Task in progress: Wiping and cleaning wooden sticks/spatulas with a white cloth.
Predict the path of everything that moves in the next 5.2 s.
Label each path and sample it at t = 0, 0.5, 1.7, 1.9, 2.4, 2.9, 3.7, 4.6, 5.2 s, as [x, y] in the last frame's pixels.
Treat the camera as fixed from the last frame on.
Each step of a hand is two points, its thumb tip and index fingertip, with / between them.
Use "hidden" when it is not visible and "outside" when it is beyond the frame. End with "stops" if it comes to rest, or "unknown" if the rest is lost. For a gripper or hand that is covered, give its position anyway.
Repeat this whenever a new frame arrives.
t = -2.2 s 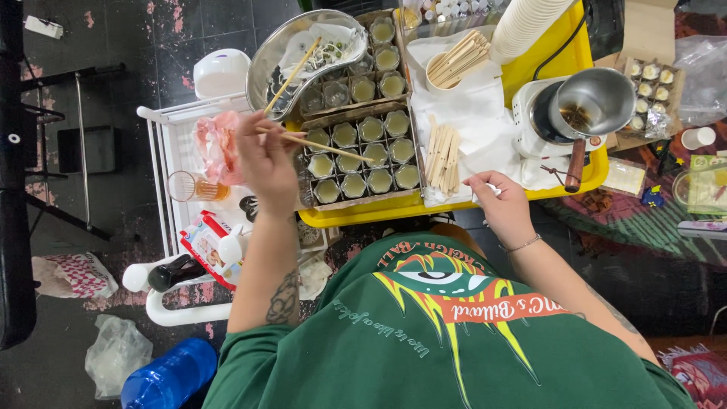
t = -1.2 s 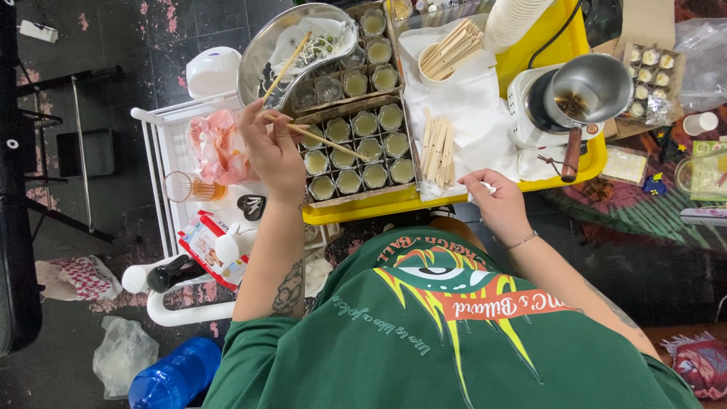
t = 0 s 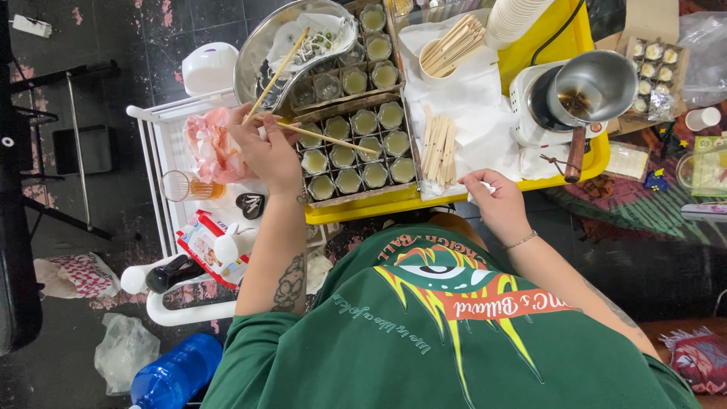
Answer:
long wooden chopstick: [319, 136] [338, 131] [482, 133] [482, 131] [481, 131] [478, 126] [377, 142] [259, 168] [254, 169]
white wiping cloth: [479, 191] [487, 195] [535, 207] [537, 208] [541, 206] [539, 202] [504, 205] [480, 200] [477, 202]
left hand: [269, 115]/[249, 105] [271, 112]/[255, 105] [453, 99]/[437, 95] [454, 97]/[437, 92] [451, 98]/[440, 83] [442, 101]/[429, 87] [313, 126]/[296, 119] [214, 182]/[209, 183] [207, 186]/[201, 185]
right hand: [468, 181]/[461, 183] [476, 182]/[470, 186] [530, 190]/[524, 193] [532, 191]/[525, 195] [537, 189]/[528, 194] [534, 184]/[527, 190] [497, 190]/[488, 198] [472, 183]/[470, 189] [470, 186]/[468, 190]

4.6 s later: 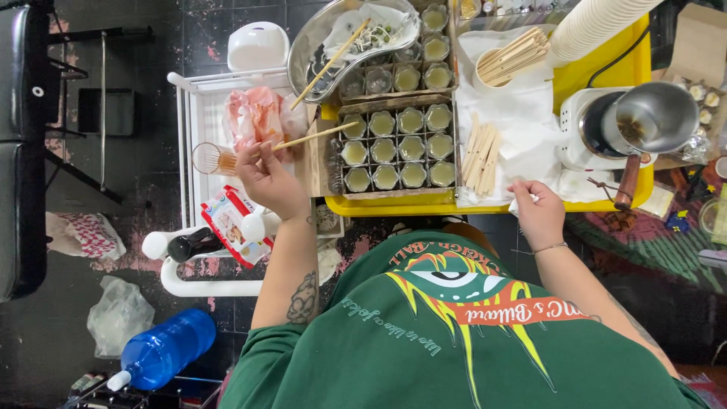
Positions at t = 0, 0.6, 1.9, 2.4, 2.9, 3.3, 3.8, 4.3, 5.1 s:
long wooden chopstick: [310, 137] [312, 135] [361, 126] [546, 132] [573, 140] [570, 141] [561, 139] [372, 44] [382, 57]
white wiping cloth: [521, 202] [518, 204] [522, 207] [539, 237] [557, 240] [557, 237] [555, 235] [540, 217] [537, 204]
left hand: [265, 145]/[260, 145] [258, 147]/[252, 145] [265, 141]/[260, 139] [459, 109]/[456, 108] [509, 113]/[499, 114] [510, 118]/[500, 114] [483, 131]/[480, 116] [280, 77]/[274, 81] [310, 80]/[303, 80]
right hand: [516, 184]/[512, 190] [513, 186]/[509, 191] [517, 189]/[513, 193] [532, 223]/[528, 232] [553, 222]/[547, 232] [551, 219]/[545, 228] [550, 218]/[545, 226] [532, 203]/[528, 211] [540, 188]/[541, 172]

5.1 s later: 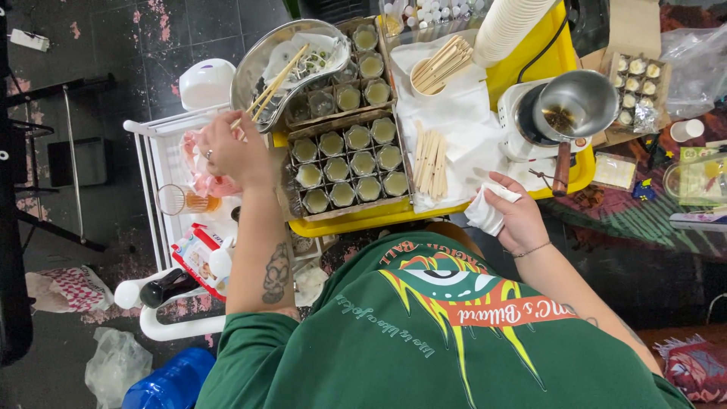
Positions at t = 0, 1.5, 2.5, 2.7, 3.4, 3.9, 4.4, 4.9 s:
white wiping cloth: [488, 207] [479, 204] [471, 215] [471, 218] [511, 202] [491, 207] [491, 214] [487, 188]
flat wooden stick: hidden hidden [468, 202] [468, 207] [504, 197] [496, 183] [440, 164] [435, 167]
left hand: [247, 117]/[240, 118] [399, 64]/[396, 61] [466, 192]/[476, 168] [467, 199]/[473, 173] [470, 221]/[469, 220] [462, 199]/[455, 164] [422, 133]/[421, 136] [423, 152]/[426, 150]
right hand: [488, 192]/[489, 176] [477, 191]/[474, 178] [475, 176]/[460, 194] [475, 184]/[460, 192] [565, 155]/[530, 154] [548, 160]/[473, 155] [522, 155]/[449, 168] [452, 187]/[440, 185]

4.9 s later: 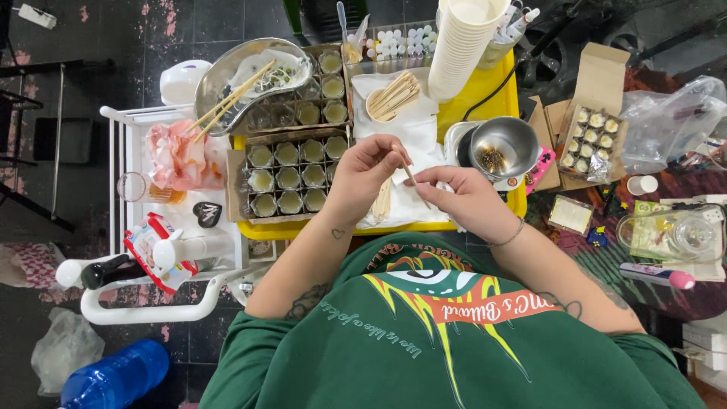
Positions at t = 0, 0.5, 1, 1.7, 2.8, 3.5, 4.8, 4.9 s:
white wiping cloth: [451, 195] [452, 207] [471, 200] [474, 206] [447, 201] [441, 221] [448, 191] [442, 195]
flat wooden stick: [407, 170] [398, 182] [380, 188] hidden hidden hidden hidden hidden
flat wooden stick: hidden hidden hidden hidden [425, 187] [434, 201] [449, 173] [443, 171]
left hand: [397, 155]/[400, 154] [377, 147]/[381, 143] [386, 158]/[377, 154] [406, 100]/[418, 85] [413, 150]/[415, 142] [431, 162]/[431, 160] [417, 212]/[419, 197] [409, 189]/[418, 168]
right hand: [420, 191]/[409, 189] [425, 218]/[419, 218] [453, 182]/[445, 167] [465, 196]/[460, 163] [451, 182]/[435, 159] [462, 185]/[425, 172] [505, 138]/[432, 137] [498, 141]/[419, 145]

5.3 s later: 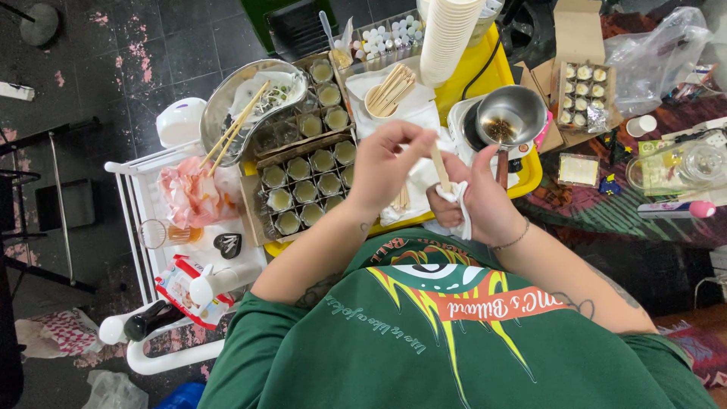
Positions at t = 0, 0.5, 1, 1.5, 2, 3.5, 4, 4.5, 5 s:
white wiping cloth: [457, 204] [473, 211] [469, 211] [470, 210] [465, 209] [460, 180] [468, 170] [449, 199] [455, 201]
flat wooden stick: [440, 166] [399, 180] hidden hidden hidden hidden hidden hidden hidden
flat wooden stick: hidden hidden hidden hidden hidden [452, 198] [467, 151] [440, 179] [423, 164]
left hand: [430, 142]/[430, 143] [398, 153]/[390, 156] [397, 130]/[410, 114] [383, 86]/[399, 58] [371, 81]/[384, 76] [427, 169]/[426, 154] [446, 198]/[444, 201] [437, 166]/[438, 163] [409, 138]/[411, 138]
right hand: [494, 140]/[417, 157] [502, 156]/[443, 168] [490, 156]/[435, 173] [487, 157]/[434, 173] [482, 156]/[434, 171] [457, 145]/[440, 137] [513, 116]/[450, 120] [469, 145]/[417, 154] [433, 200]/[424, 200]

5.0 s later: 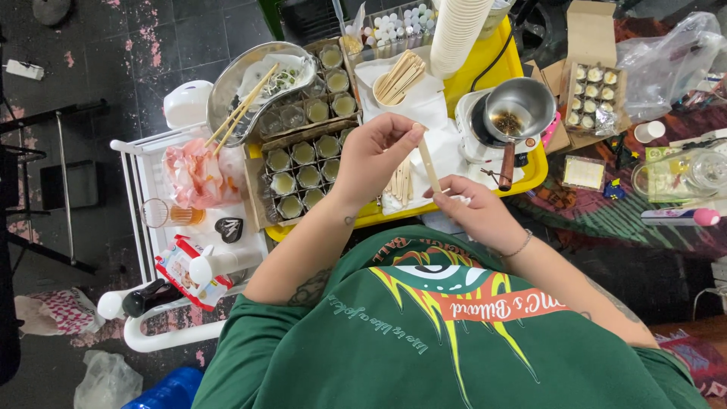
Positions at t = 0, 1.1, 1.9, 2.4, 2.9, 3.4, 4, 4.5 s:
white wiping cloth: [459, 201] [490, 206] [477, 188] [466, 194] [470, 194] [498, 191] [496, 215] [494, 214]
flat wooden stick: [428, 162] [425, 188] [441, 199] [435, 210] [434, 209] [403, 178] hidden hidden
left hand: [416, 135]/[418, 135] [406, 197]/[403, 185] [419, 180]/[410, 184] [422, 177]/[412, 187] [423, 178]/[412, 186] [408, 153]/[401, 158] [407, 81]/[416, 57] [388, 93]/[408, 65]
right hand: [436, 199]/[428, 199] [456, 206]/[460, 207] [446, 178]/[448, 174] [437, 192]/[438, 187] [440, 193]/[439, 189] [480, 166]/[475, 167] [479, 187]/[472, 187] [477, 186]/[469, 188]

